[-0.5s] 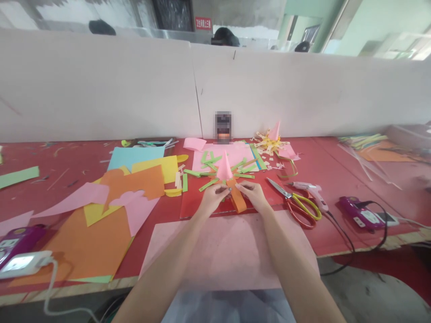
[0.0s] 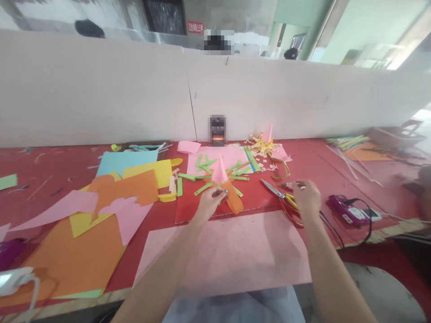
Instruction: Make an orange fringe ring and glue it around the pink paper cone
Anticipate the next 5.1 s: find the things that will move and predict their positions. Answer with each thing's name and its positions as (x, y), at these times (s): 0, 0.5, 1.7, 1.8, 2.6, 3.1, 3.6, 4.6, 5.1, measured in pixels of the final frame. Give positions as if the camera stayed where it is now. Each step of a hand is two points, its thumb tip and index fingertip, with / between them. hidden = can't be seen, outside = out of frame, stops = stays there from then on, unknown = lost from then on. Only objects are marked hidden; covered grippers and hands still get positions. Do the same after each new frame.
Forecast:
pink hot glue gun: (302, 187) hidden (251, 181) (251, 181) (253, 179) (281, 183) (304, 186) (310, 191) (310, 191)

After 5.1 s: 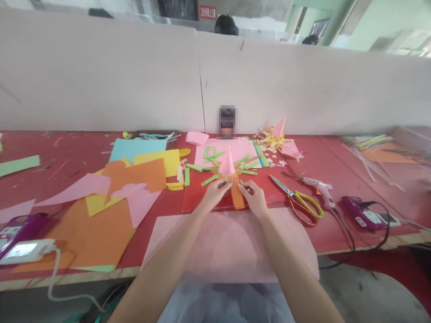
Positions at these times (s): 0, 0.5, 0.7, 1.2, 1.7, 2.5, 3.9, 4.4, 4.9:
right hand: (241, 186)/(241, 191) (243, 185)/(243, 192) (242, 185)/(242, 192) (246, 183)/(245, 192) (249, 181)/(246, 190) (248, 181)/(243, 186) (250, 180)/(242, 188) (242, 186)/(241, 189) (239, 188)/(239, 191)

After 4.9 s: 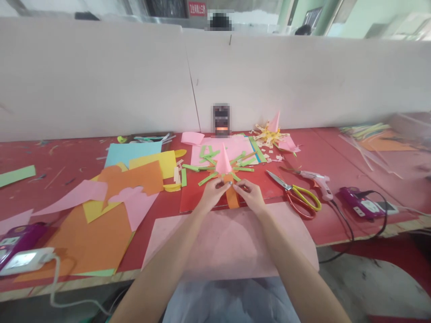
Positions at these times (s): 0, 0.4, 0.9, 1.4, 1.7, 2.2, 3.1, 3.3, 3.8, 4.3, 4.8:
left hand: (231, 183)/(227, 189) (230, 182)/(227, 187) (230, 183)/(227, 188) (230, 183)/(227, 188) (231, 183)/(230, 186) (230, 182)/(226, 188) (230, 185)/(232, 182) stops

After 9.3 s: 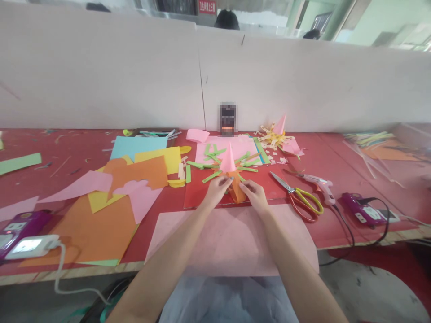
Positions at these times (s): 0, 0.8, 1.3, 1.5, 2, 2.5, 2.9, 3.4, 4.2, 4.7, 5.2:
left hand: (234, 179)/(232, 185) (231, 177)/(233, 183) (236, 182)/(235, 185) (236, 182)/(234, 185) (239, 185)/(234, 196) (238, 185)/(236, 188) (236, 184)/(235, 186) stops
right hand: (241, 185)/(239, 188) (243, 183)/(241, 187) (243, 182)/(241, 186) (244, 182)/(242, 186) (248, 179)/(245, 183) (245, 181)/(243, 186) stops

